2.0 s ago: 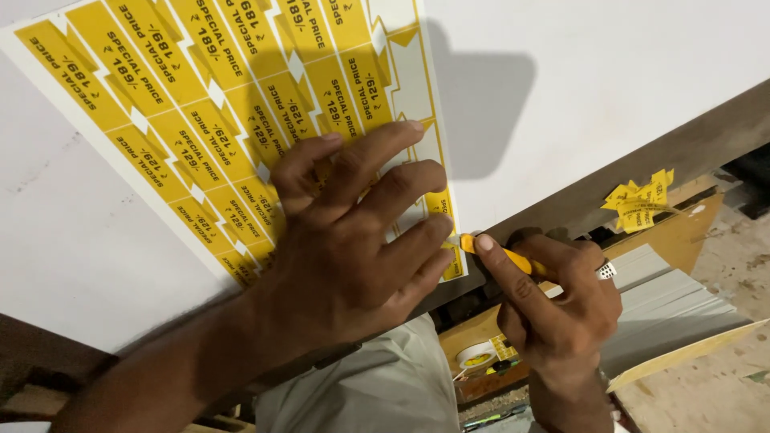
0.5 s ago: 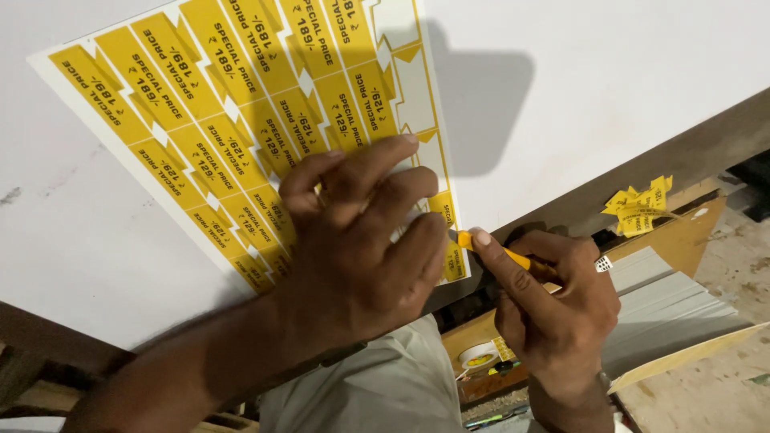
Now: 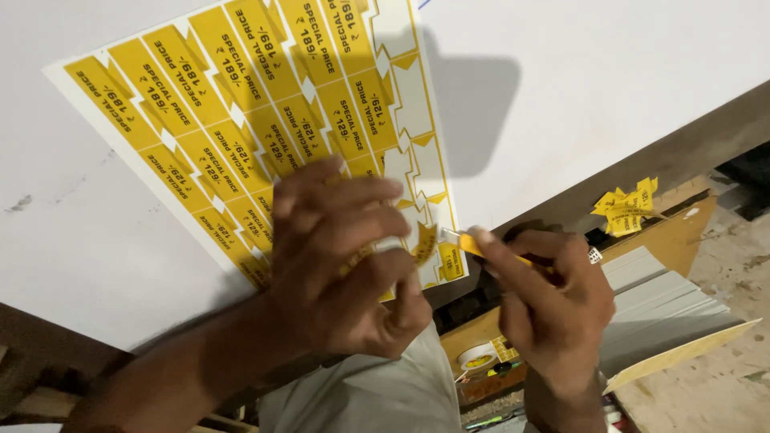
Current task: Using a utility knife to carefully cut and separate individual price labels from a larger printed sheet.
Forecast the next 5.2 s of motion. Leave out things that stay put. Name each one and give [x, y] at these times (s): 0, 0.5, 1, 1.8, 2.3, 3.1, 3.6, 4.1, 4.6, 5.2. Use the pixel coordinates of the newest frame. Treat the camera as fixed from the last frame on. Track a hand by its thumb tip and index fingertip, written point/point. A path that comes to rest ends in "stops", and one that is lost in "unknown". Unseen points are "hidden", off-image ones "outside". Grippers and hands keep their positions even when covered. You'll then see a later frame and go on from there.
yellow price label sheet: [271, 138] [271, 138] [241, 126] [229, 133] [240, 134] [242, 135] [241, 137] [226, 138] stops
orange utility knife: [517, 260] [693, 287] [536, 269] [510, 203] [508, 201] [507, 199] [505, 210] [550, 218] [491, 272] [509, 287]
yellow price label: [425, 244] [594, 229] hidden hidden hidden hidden hidden hidden hidden hidden
yellow price label: [451, 261] [451, 261] [451, 261] [451, 261] [451, 261] [451, 261] [443, 233] [434, 226] [439, 237] [442, 233]
left hand: [401, 266]/[391, 270] [433, 305]/[449, 315] [429, 235]/[435, 217] [441, 248]/[420, 214] [434, 236]/[415, 216] [434, 236]/[419, 216] [436, 237]/[421, 215] [427, 249]/[424, 237] [427, 244]/[424, 234] [428, 259]/[423, 242]
right hand: [508, 273]/[495, 235] [615, 232]/[710, 205] [540, 266]/[548, 238] [489, 248]/[475, 188] [480, 240]/[463, 201] [484, 242]/[465, 201] [476, 242]/[458, 214] [525, 214]/[527, 182] [477, 260]/[452, 223] [470, 256]/[454, 230]

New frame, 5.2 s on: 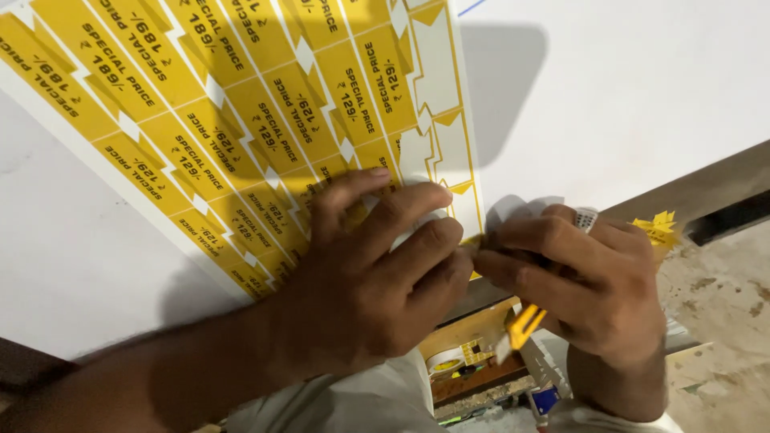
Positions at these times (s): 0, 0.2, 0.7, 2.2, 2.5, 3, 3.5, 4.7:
yellow price label sheet: [259, 132] [266, 135] [262, 135] [380, 241] [366, 247] [352, 226] [356, 227] [348, 228]
orange utility knife: [533, 316] [549, 322] [575, 404] [574, 332] [567, 277] [544, 224] [542, 216] [535, 211]
yellow price label: [475, 257] [482, 258] [500, 331] hidden hidden hidden hidden hidden
left hand: [453, 281]/[450, 263] [452, 280]/[448, 262] [449, 280]/[448, 256] [457, 285]/[475, 244] [441, 243]/[469, 191] [445, 249]/[461, 203] [441, 249]/[450, 203] [441, 248]/[444, 201]
right hand: [490, 279]/[478, 250] [501, 285]/[486, 263] [511, 329]/[515, 324] [520, 275]/[568, 205] [560, 255]/[573, 220] [519, 227]/[503, 203] [503, 217]/[496, 212] [504, 210]/[489, 208]

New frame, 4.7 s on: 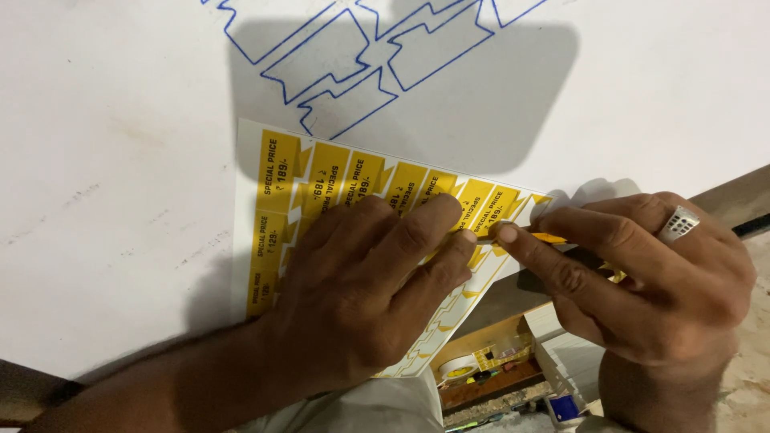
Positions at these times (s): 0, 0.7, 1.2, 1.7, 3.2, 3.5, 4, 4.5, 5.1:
orange utility knife: [551, 238] [548, 241] [545, 243] [553, 241] [549, 257] [548, 259] [569, 271] [545, 296] [542, 314]
left hand: [459, 277]/[462, 232] [452, 274]/[459, 237] [450, 275]/[461, 242] [447, 274]/[466, 239] [463, 292]/[471, 284] [449, 288]/[472, 285] [458, 289]/[475, 267] [460, 280]/[474, 259] [450, 272]/[461, 254]
right hand: [520, 236]/[506, 235] [517, 236]/[502, 237] [515, 244]/[502, 245] [522, 232]/[505, 233] [517, 260]/[507, 232] [520, 263]/[509, 234] [517, 260]/[535, 239] [510, 279]/[511, 265] [501, 285]/[508, 272]

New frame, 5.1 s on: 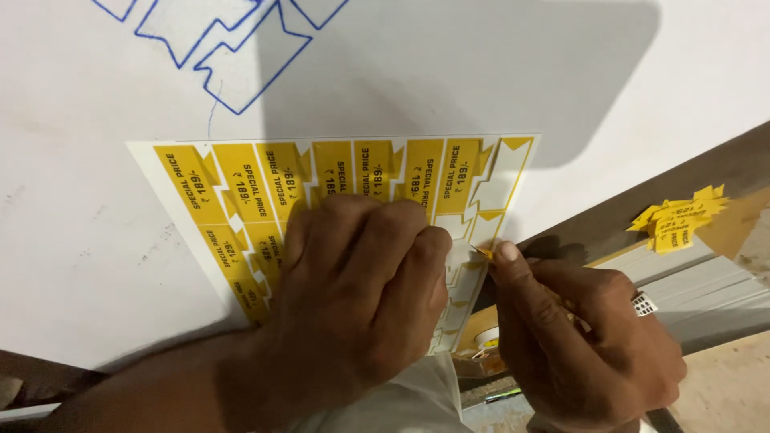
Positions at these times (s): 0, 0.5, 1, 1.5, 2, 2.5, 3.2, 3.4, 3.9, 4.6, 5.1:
yellow price label sheet: [343, 241] [337, 240] [331, 240] [327, 239] [322, 238] [319, 242] [328, 237] [324, 239] [329, 239] [324, 235] [315, 236]
orange utility knife: [547, 295] [541, 297] [535, 299] [540, 294] [533, 301] [521, 307] [517, 318] [516, 319] [518, 314] [525, 305] [515, 289]
left hand: [432, 252]/[438, 230] [438, 245]/[426, 231] [436, 245]/[419, 229] [413, 278]/[434, 274] [440, 261]/[438, 250] [440, 281]/[442, 261] [441, 280]/[442, 269] [444, 279]/[442, 267] [439, 267]/[444, 257] [430, 273]/[435, 250] [424, 274]/[430, 249]
right hand: [502, 263]/[505, 248] [506, 268]/[502, 245] [515, 279]/[495, 247] [508, 264]/[505, 250] [511, 286]/[504, 273] [505, 291]/[488, 272] [507, 296]/[480, 272] [503, 288]/[479, 271] [505, 297]/[482, 270] [513, 300]/[489, 271] [519, 289]/[494, 261]

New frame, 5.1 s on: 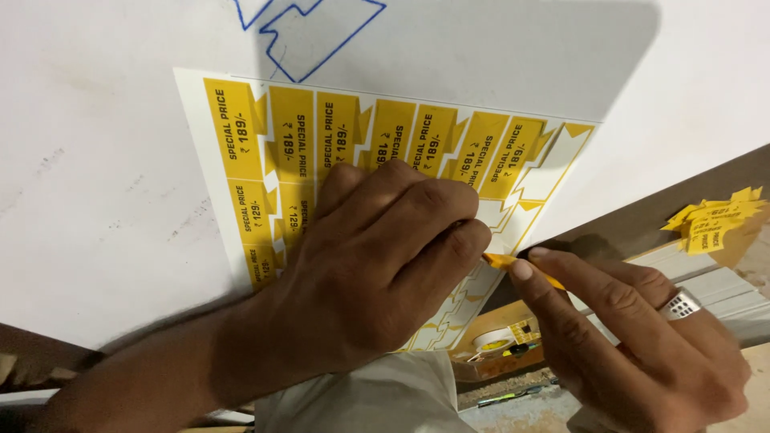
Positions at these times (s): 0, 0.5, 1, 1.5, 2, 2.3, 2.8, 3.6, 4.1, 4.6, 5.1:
orange utility knife: [551, 280] [550, 281] [539, 275] [543, 284] [548, 285] [544, 282] [540, 278] [557, 259] [551, 252] [550, 249] [552, 240]
yellow price label: hidden hidden [496, 260] [501, 268] [499, 259] hidden hidden [491, 238] [489, 233] [492, 238] [496, 238]
left hand: [468, 259]/[479, 234] [467, 256]/[473, 233] [482, 265]/[478, 243] [485, 269]/[477, 265] [474, 272]/[485, 251] [472, 257]/[480, 230] [469, 250]/[477, 219] [472, 249]/[470, 226] [466, 241]/[471, 215] [471, 249]/[475, 222] [470, 248]/[479, 216]
right hand: [552, 280]/[532, 251] [546, 297]/[533, 256] [538, 300]/[529, 253] [548, 275]/[531, 258] [543, 279]/[534, 257] [537, 281]/[534, 254] [550, 273]/[529, 253] [560, 281]/[543, 237] [580, 327]/[533, 238] [564, 316]/[530, 239] [584, 276]/[544, 224]

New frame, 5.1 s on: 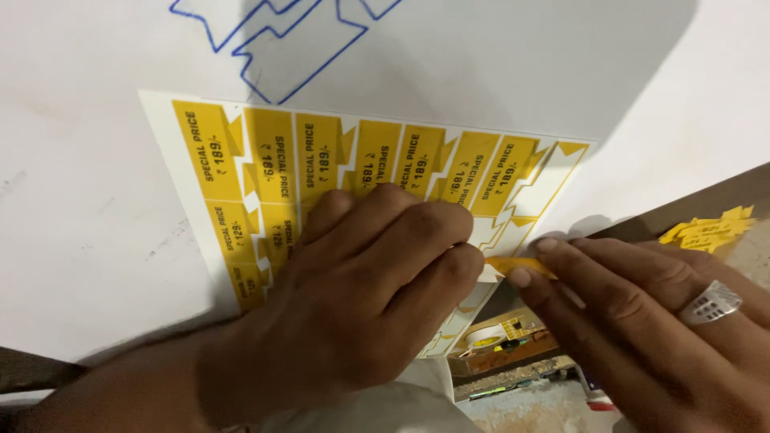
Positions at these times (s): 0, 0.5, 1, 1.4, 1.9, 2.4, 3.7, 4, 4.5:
yellow price label sheet: [349, 235] [351, 232] [351, 240] [349, 247] [369, 264] [377, 275] [326, 234] [329, 223] [322, 213]
orange utility knife: [544, 268] [554, 268] [518, 334] [553, 336] [613, 412] [760, 357] [533, 357] [537, 355] [564, 357]
yellow price label: [487, 273] [488, 274] [488, 288] [480, 283] [507, 362] [639, 271] hidden hidden hidden
left hand: [460, 282]/[470, 250] [463, 284]/[467, 256] [464, 275]/[462, 269] [455, 280]/[464, 279] [445, 354]/[478, 346] [479, 353]/[496, 364] [482, 340]/[480, 306] [478, 329]/[480, 307] [475, 313]/[478, 291]
right hand: [575, 306]/[537, 253] [559, 341]/[548, 252] [526, 352]/[510, 307] [494, 320]/[506, 336] [508, 355]/[563, 323] [692, 291]/[685, 297] [496, 317]/[517, 299] [497, 312]/[522, 289] [517, 306]/[555, 272]

